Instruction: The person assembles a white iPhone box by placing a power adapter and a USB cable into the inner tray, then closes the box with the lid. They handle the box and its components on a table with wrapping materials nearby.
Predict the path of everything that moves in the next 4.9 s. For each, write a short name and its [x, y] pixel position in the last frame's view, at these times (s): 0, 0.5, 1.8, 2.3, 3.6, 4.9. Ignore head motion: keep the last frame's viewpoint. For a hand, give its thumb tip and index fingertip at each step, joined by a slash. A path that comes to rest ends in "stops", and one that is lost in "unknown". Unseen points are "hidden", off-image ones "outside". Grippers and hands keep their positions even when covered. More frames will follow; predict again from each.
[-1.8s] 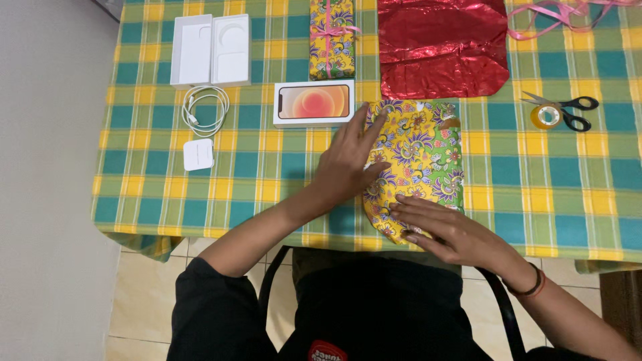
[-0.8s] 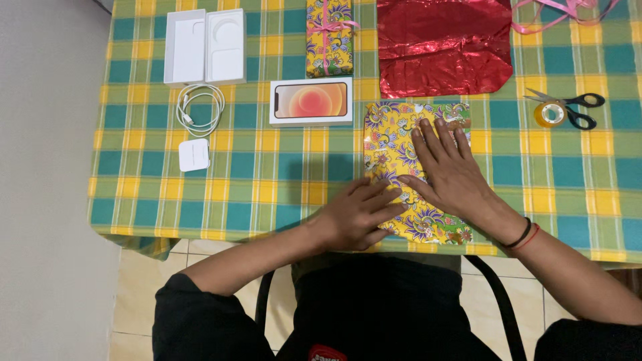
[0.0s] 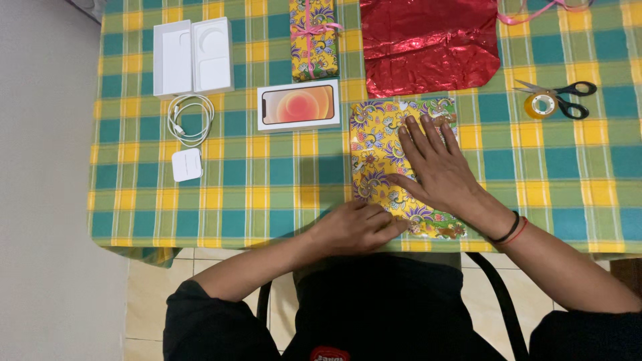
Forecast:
yellow floral wrapping paper with white back: [405, 167] [405, 171] [420, 180] [418, 171] [397, 151] [437, 166]
left hand: [388, 234]/[406, 221] [383, 235]/[390, 211] [404, 245]/[398, 188] [372, 188]/[390, 166] [383, 204]/[401, 201] [366, 168]/[362, 121]
right hand: [390, 178]/[404, 130] [390, 177]/[404, 128] [431, 228]/[440, 189] [438, 175]/[427, 145] [389, 208]/[412, 152] [476, 209]/[508, 168]

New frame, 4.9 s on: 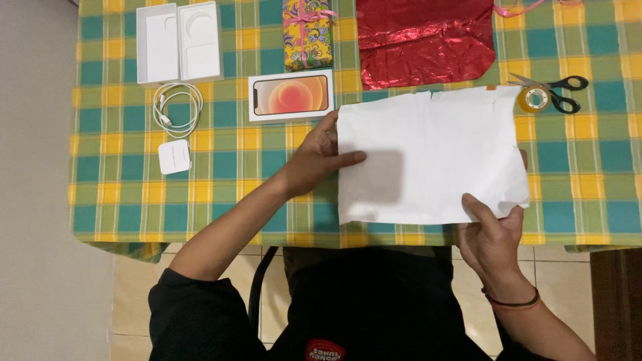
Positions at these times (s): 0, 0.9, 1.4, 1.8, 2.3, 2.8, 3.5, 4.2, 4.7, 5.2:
yellow floral wrapping paper with white back: [431, 156] [400, 153] [400, 159] [408, 165] [406, 156] stops
closed iPhone box with phone picture: [291, 95] [291, 95] [291, 95] [291, 95] [291, 95] [291, 95] [291, 95] [283, 104] [291, 105] [375, 104]
left hand: [360, 158]/[356, 110] [363, 199]/[370, 151] [350, 208]/[353, 155] [364, 198]/[376, 146] [368, 199]/[380, 148] [362, 220]/[382, 146] [301, 140]/[282, 77] [274, 139]/[253, 78] [278, 138]/[246, 76] [342, 113]/[327, 67]
right hand: [469, 200]/[500, 159] [411, 186]/[420, 139] [417, 193]/[427, 145] [419, 180]/[431, 131] [403, 166]/[424, 116] [413, 187]/[427, 124] [399, 166]/[402, 110] [337, 116]/[336, 81] [338, 103]/[337, 47] [404, 140]/[411, 108]

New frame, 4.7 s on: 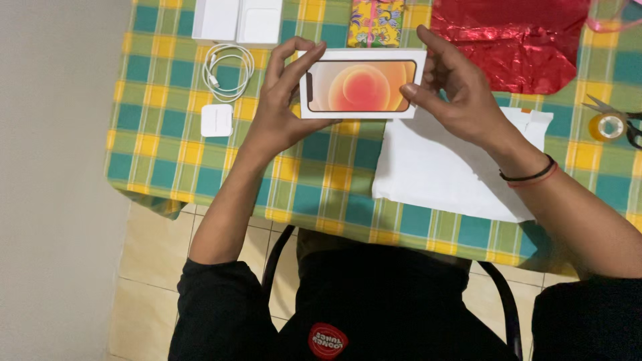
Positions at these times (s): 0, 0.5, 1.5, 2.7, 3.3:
yellow floral wrapping paper with white back: [459, 162] [459, 162] [456, 158] [422, 147] [421, 145]
closed iPhone box with phone picture: [361, 85] [446, 100] [503, 160] [447, 146] [448, 145]
left hand: [337, 117]/[326, 46] [409, 104]/[402, 51] [418, 146]/[413, 86] [378, 138]/[382, 77] [373, 130]/[375, 67]
right hand: [408, 92]/[422, 31] [467, 144]/[480, 111] [515, 186]/[541, 145] [451, 170]/[481, 127] [436, 201]/[442, 145]

